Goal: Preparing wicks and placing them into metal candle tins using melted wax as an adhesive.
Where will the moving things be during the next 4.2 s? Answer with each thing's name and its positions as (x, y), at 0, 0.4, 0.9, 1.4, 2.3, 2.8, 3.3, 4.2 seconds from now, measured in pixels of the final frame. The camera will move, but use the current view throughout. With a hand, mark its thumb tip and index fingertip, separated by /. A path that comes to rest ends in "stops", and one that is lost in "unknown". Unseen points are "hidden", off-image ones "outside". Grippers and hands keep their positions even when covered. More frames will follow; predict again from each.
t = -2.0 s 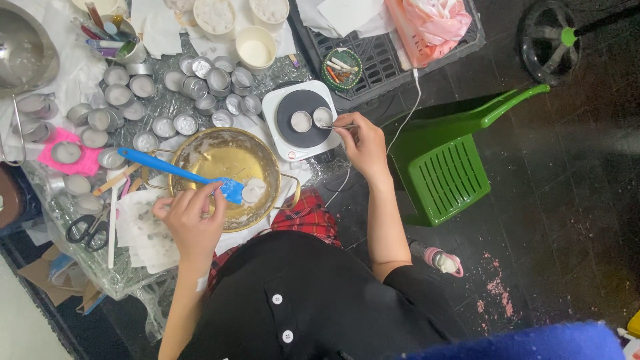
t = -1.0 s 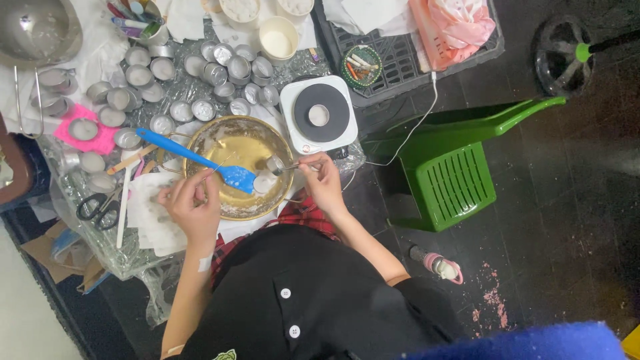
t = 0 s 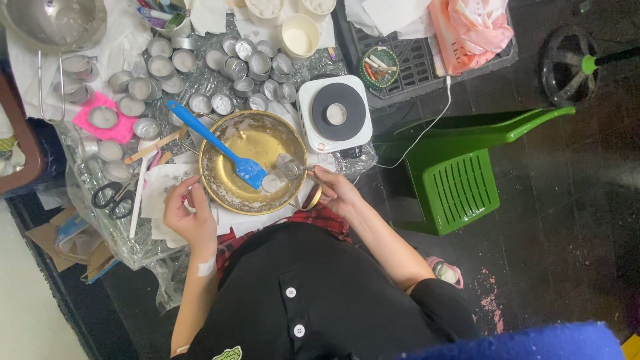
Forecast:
metal tweezers: (309, 171) (308, 171) (307, 169) (302, 154) (295, 86) (357, 129) (346, 122) (354, 127)
thin metal pick: (199, 179) (195, 177) (194, 176) (195, 178) (199, 178) (226, 173) (221, 174) (220, 175)
metal tealight tin: (291, 168) (291, 167) (291, 166) (282, 149) (265, 94) (282, 104) stops
left hand: (197, 186)/(195, 178) (192, 186)/(189, 178) (191, 185)/(190, 177) (194, 186)/(193, 178) (197, 185)/(196, 178) (222, 181)/(223, 175) (214, 185)/(215, 179) (214, 186)/(214, 180)
right hand: (318, 166)/(306, 173) (319, 166)/(308, 174) (319, 166)/(312, 172) (313, 157)/(315, 153) (295, 93)/(300, 83) (357, 133)/(361, 126) (343, 127)/(349, 120) (350, 130)/(353, 122)

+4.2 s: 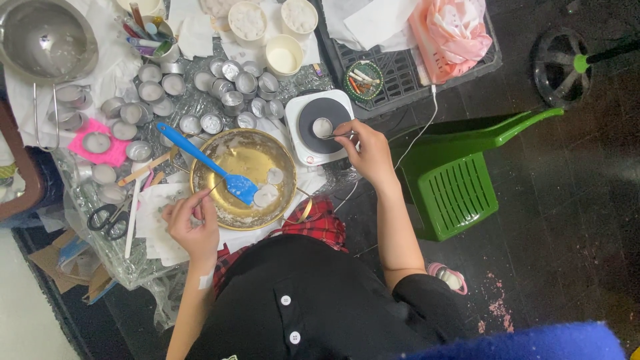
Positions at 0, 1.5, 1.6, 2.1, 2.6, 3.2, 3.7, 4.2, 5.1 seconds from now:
metal tweezers: (341, 135) (302, 178) stops
thin metal pick: (214, 187) (199, 195) (193, 195) (194, 193) (196, 193) (214, 185) (222, 190) (222, 189) (225, 193)
metal tealight tin: (323, 128) (285, 177) (287, 177) (285, 175) (287, 177) (283, 173) (284, 177) (285, 180) (279, 168)
left hand: (208, 198)/(208, 192) (199, 202)/(199, 195) (190, 202)/(189, 196) (192, 201)/(190, 194) (194, 202)/(191, 194) (206, 198)/(206, 192) (218, 200)/(218, 194) (218, 200)/(219, 195) (216, 206)/(217, 199)
right hand: (337, 138)/(340, 130) (311, 174)/(302, 182) (312, 174)/(305, 181) (313, 176)/(309, 181) (313, 175)/(309, 180) (311, 174)/(306, 181) (311, 176)/(306, 181) (312, 179)/(306, 184) (304, 182)/(304, 180)

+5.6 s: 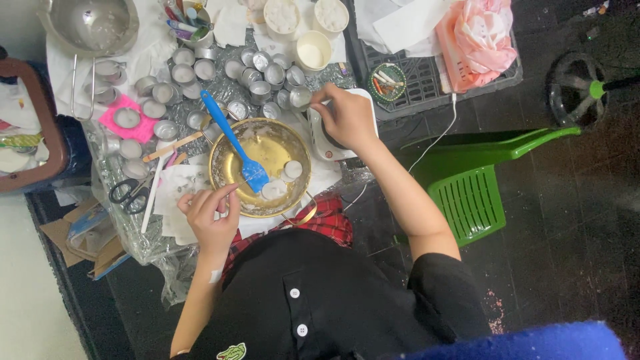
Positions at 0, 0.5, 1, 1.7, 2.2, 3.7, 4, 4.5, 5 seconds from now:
metal tweezers: (314, 103) (301, 91) (348, 154) (321, 160) (254, 148) (398, 147) (404, 147) (383, 145) (442, 142)
thin metal pick: (242, 183) (223, 186) (150, 127) (160, 103) (185, 151) (353, 118) (359, 120) (288, 134) (250, 165)
metal tealight tin: (300, 97) (289, 96) (281, 101) (281, 101) (281, 101) hidden hidden hidden hidden
metal tealight tin: (163, 93) (163, 93) (163, 93) (158, 95) (199, 139) (339, 120) (345, 119) stops
metal tealight tin: hidden hidden hidden (167, 99) (216, 133) (367, 151) (376, 152) (367, 126) (361, 125)
left hand: (234, 193)/(237, 187) (220, 194)/(221, 189) (138, 129)/(152, 125) (174, 105)/(162, 108) (200, 149)/(183, 159) (333, 132)/(328, 129) (337, 127)/(335, 124) (296, 147)/(293, 141) (239, 172)/(249, 175)
right hand: (316, 104)/(321, 100) (297, 103)/(299, 93) (347, 155)/(353, 154) (324, 171)/(317, 170) (231, 164)/(255, 147) (386, 151)/(380, 151) (396, 152)/(384, 149) (368, 134)/(386, 144) (435, 145)/(423, 150)

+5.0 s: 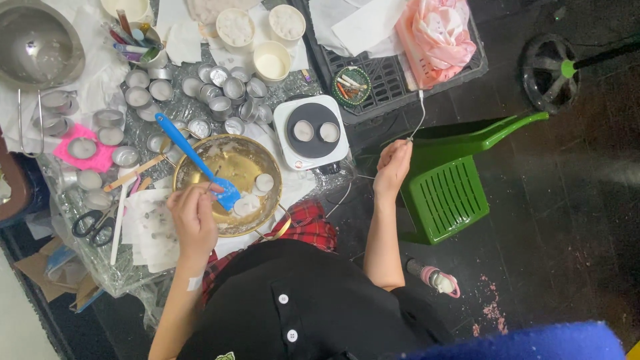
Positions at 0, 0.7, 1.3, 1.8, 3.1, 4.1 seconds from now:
metal tweezers: (409, 140) (321, 130) (344, 134) stops
thin metal pick: (218, 185) (193, 202) (193, 201) (188, 201) (210, 200) (219, 203)
left hand: (206, 193)/(217, 195) (184, 202)/(192, 204) (181, 199)/(189, 203) (174, 200)/(184, 203) (200, 202)/(206, 203) (207, 205)/(213, 206)
right hand: (402, 144)/(392, 150) (324, 135)/(320, 127) (346, 140)/(347, 132) stops

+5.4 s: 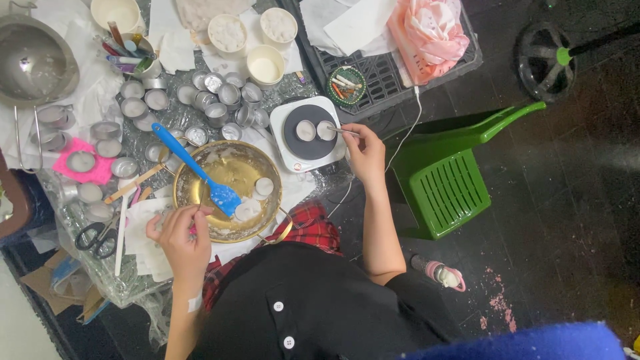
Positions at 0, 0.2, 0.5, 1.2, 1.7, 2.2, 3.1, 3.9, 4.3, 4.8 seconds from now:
metal tweezers: (343, 131) (328, 140) (290, 166) (271, 177) (266, 177) (270, 180) (268, 183) (274, 180) (273, 187) (269, 182)
thin metal pick: (213, 209) (207, 203) (247, 194) (251, 181) (237, 178) (249, 188) (249, 189) (240, 182) (252, 190) (252, 186)
left hand: (201, 212)/(207, 213) (204, 213)/(209, 215) (236, 210)/(239, 207) (244, 201)/(240, 192) (231, 199)/(228, 192) (242, 204)/(240, 195) (242, 205)/(241, 197) (233, 201)/(232, 196) (246, 206)/(244, 199) (251, 204)/(246, 197)
right hand: (345, 135)/(345, 128) (335, 143)/(332, 136) (301, 167)/(290, 164) (280, 179)/(266, 177) (281, 181)/(270, 176) (282, 183)/(271, 180) (278, 188)/(268, 179) (288, 182)/(275, 183) (285, 182)/(269, 186) (280, 184)/(267, 187)

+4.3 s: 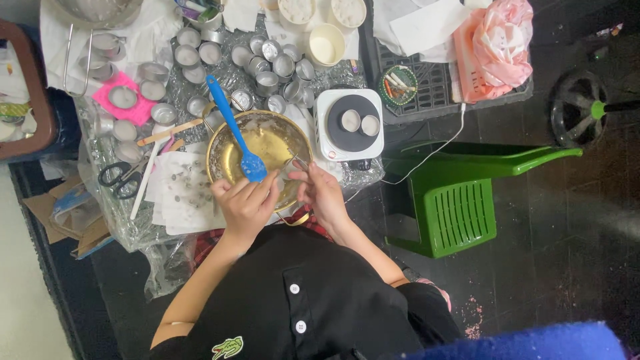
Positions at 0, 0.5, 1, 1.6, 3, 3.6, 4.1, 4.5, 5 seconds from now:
thin metal pick: (285, 165) (283, 161) (275, 154) (285, 163) (273, 162) (282, 169) (277, 165) (275, 159) (276, 158)
right hand: (313, 165)/(296, 164) (309, 165)/(293, 165) (312, 165)/(296, 164) (311, 170)/(298, 161) (313, 168)/(295, 173) (309, 170)/(298, 162) (309, 168)/(298, 159) (302, 173)/(294, 162) (302, 172)/(295, 162)

